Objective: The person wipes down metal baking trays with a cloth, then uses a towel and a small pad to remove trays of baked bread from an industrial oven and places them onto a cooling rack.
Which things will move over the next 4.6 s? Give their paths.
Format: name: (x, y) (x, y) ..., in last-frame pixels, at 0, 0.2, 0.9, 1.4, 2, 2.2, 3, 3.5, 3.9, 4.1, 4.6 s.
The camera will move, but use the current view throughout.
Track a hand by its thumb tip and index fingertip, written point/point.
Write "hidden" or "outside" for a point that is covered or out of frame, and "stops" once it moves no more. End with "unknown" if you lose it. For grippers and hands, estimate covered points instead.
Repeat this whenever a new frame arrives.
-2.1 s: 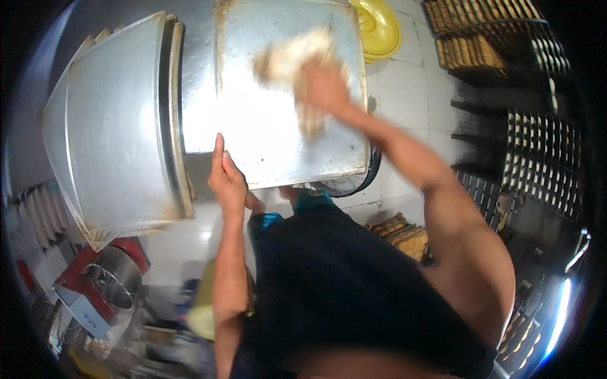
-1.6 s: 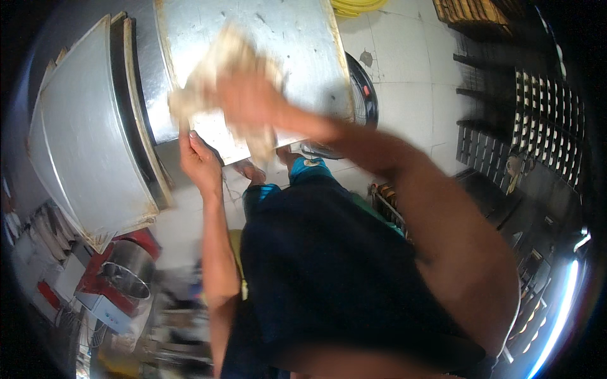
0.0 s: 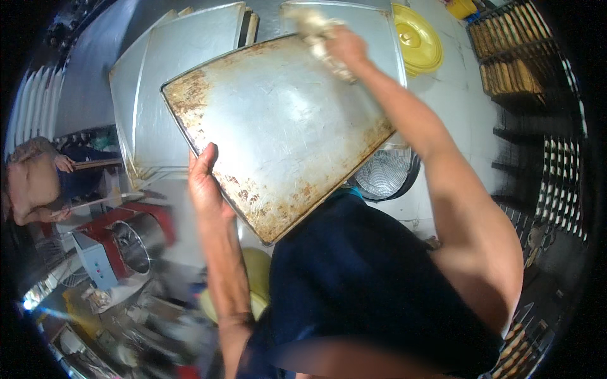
stained cream wiping cloth: (320, 38) (289, 69) (349, 83) (366, 81) (349, 101) (306, 96) (303, 34) (282, 60) (291, 85) (308, 24) (312, 51)
metal baking tray with speckled stains: (280, 128) (269, 127) (246, 106) (178, 82) (184, 96) stops
left hand: (205, 145)/(209, 133) (192, 129)/(207, 119) (170, 116)/(149, 90) (162, 167)/(160, 133) (281, 114)/(275, 106) (276, 119)/(274, 111) (278, 116)/(274, 107) stops
right hand: (302, 45)/(303, 40) (281, 89)/(280, 78) (347, 102)/(352, 79) (366, 86)/(374, 70) (352, 114)/(343, 88) (311, 92)/(305, 71) (303, 36)/(298, 20) (286, 42)/(280, 21) (292, 72)/(281, 56) (305, 22)/(306, 8) (312, 45)/(304, 23)

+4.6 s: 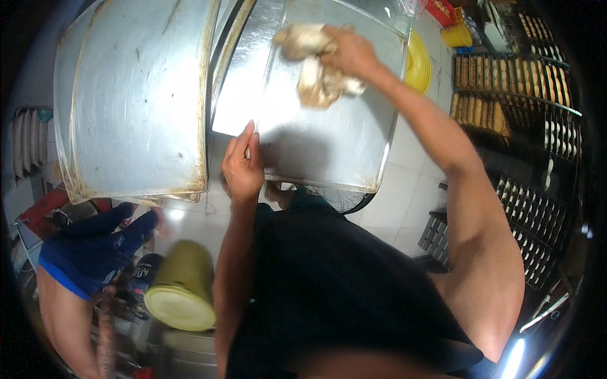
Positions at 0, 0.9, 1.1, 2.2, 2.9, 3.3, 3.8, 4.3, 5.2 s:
stained cream wiping cloth: (317, 63) (265, 136) (280, 94) (297, 124) (432, 97) (374, 99) (334, 32) (360, 75) (367, 90)
metal baking tray with browned underside: (332, 97) (332, 97) (332, 97) (332, 97) (331, 110) (320, 109) (293, 143) (258, 127) hidden
left hand: (255, 137)/(250, 124) (254, 140)/(244, 129) (253, 135)/(244, 127) (246, 131)/(238, 127) (340, 208)/(336, 192) (262, 167)/(259, 163) (241, 193)/(233, 171) (165, 165)/(158, 144) unknown
right hand: (320, 57)/(321, 26) (271, 133)/(268, 106) (285, 99)/(288, 75) (307, 118)/(307, 96) (440, 100)/(442, 93) (376, 101)/(379, 79) (330, 39)/(335, 28) (344, 72)/(352, 71) (376, 88)/(388, 79)

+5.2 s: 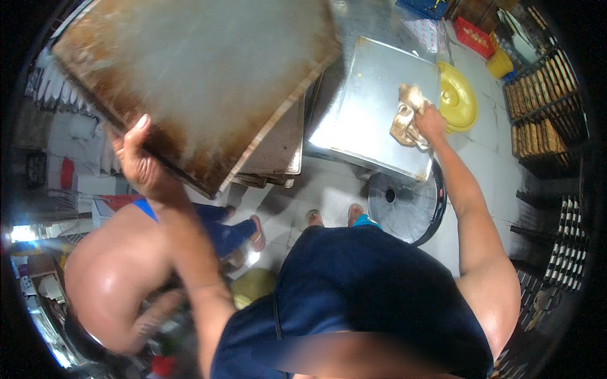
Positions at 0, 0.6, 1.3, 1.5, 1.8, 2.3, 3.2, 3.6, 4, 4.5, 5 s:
stained cream wiping cloth: (411, 117) (410, 118) (374, 65) (353, 130) (400, 77) (411, 97) (422, 165) (520, 121) (311, 87) (330, 109) (353, 133)
metal baking tray with browned underside: (199, 71) (248, 101) stops
metal baking tray with browned underside: (381, 106) (381, 106) (381, 106) (381, 106) (381, 106) (381, 106) (396, 115) (435, 102) (368, 132) (365, 122) (360, 119)
left hand: (148, 121)/(153, 110) (305, 163)/(302, 142) (335, 145)/(336, 133) (333, 145)/(333, 134) (335, 142)/(336, 132) (333, 137)/(335, 125) (358, 160)/(362, 135) (390, 157)/(419, 138) (307, 125)/(306, 117) (303, 107)/(306, 105) (302, 111)/(298, 101)
right hand: (416, 113)/(424, 105) (413, 116)/(422, 108) (373, 65)/(376, 62) (360, 120)/(357, 110) (396, 83)/(401, 81) (412, 86)/(417, 83) (428, 162)/(440, 151) (495, 122)/(489, 119) (323, 101)/(330, 75) (360, 113)/(363, 94) (374, 146)/(380, 122)

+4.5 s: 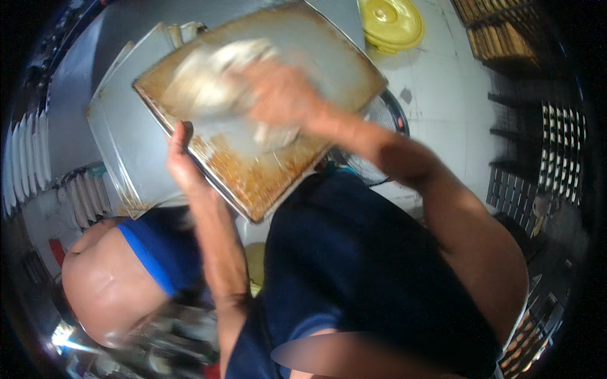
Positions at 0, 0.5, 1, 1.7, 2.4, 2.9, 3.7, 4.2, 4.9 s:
stained cream wiping cloth: (232, 85) (267, 104) (318, 33) (322, 41) (322, 41) (322, 41) hidden hidden hidden
metal baking tray with browned underside: (261, 104) (260, 96) (65, 152) (152, 126) (448, 268) hidden hidden hidden hidden
left hand: (181, 121)/(190, 110) (188, 120)/(182, 106) (63, 215)/(35, 206) (196, 138)/(195, 122) (468, 199)/(471, 201) (531, 217)/(527, 234) (554, 199)/(550, 217) (537, 215)/(536, 218) (535, 216)/(538, 213)
right hand: (263, 82)/(258, 58) (292, 120)/(291, 85) (319, 45)/(334, 13) (355, 138)/(369, 113) (454, 224)/(474, 210) (449, 250)/(443, 249) (512, 216)/(504, 212) (530, 212)/(523, 215) (542, 213)/(541, 215)

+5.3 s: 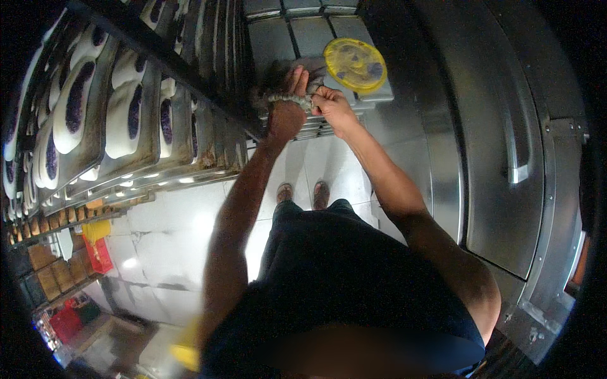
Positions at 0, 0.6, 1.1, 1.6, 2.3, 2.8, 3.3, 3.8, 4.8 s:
gray-brown oven towel: (285, 87) (302, 120) (298, 177) (397, 97) (410, 143) (359, 178) (372, 188) (370, 223) (363, 176)
round yellow pad: (356, 64) (356, 64) (353, 67) (404, 150) (383, 312) (430, 258) (423, 283) (419, 259) hidden
steel oven door: (498, 152) (498, 152) (498, 152) (498, 152) (442, 118) (445, 143) (448, 155) stops
left hand: (301, 95)/(300, 72) (293, 52)/(279, 42) (282, 175)/(299, 170) (384, 81)/(398, 89) (418, 125)/(426, 133) (360, 163)/(367, 165) (374, 174)/(391, 174) (372, 210)/(392, 206) (361, 169)/(389, 167)
right hand: (310, 99)/(318, 104) (302, 116)/(301, 108) (337, 80)/(356, 54) (403, 153)/(400, 146) (379, 325)/(388, 313) (413, 251)/(445, 242) (421, 290)/(431, 284) (401, 262)/(430, 250) unknown

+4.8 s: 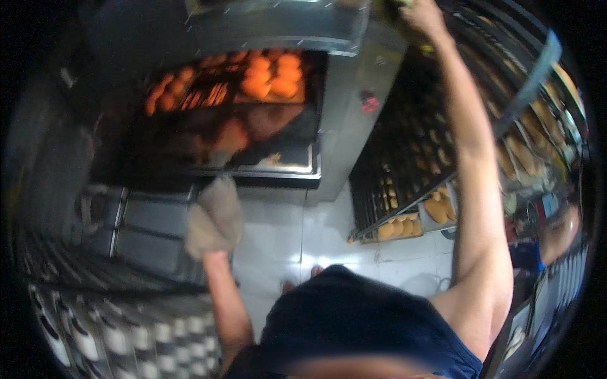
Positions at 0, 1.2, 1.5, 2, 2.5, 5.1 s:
gray-brown oven towel: (214, 220) (217, 176) (202, 173) (204, 126) (202, 102) (259, 302)
round yellow pad: (406, 11) (405, 17) (393, 18) (401, 16) (401, 138) (369, 243)
baking tray with six bread loaves: (272, 78) (272, 78) (272, 78) (272, 78) (273, 86) (280, 205)
left hand: (208, 221)/(210, 198) (189, 179)/(198, 172) (193, 164)/(197, 158) (210, 106)/(210, 109) (226, 103)/(224, 104) (256, 287)/(251, 278)
right hand: (400, 7)/outside (386, 16)/(383, 10) (399, 8)/(397, 3) (407, 6)/outside (405, 133)/(407, 136) (357, 217)/(351, 223)

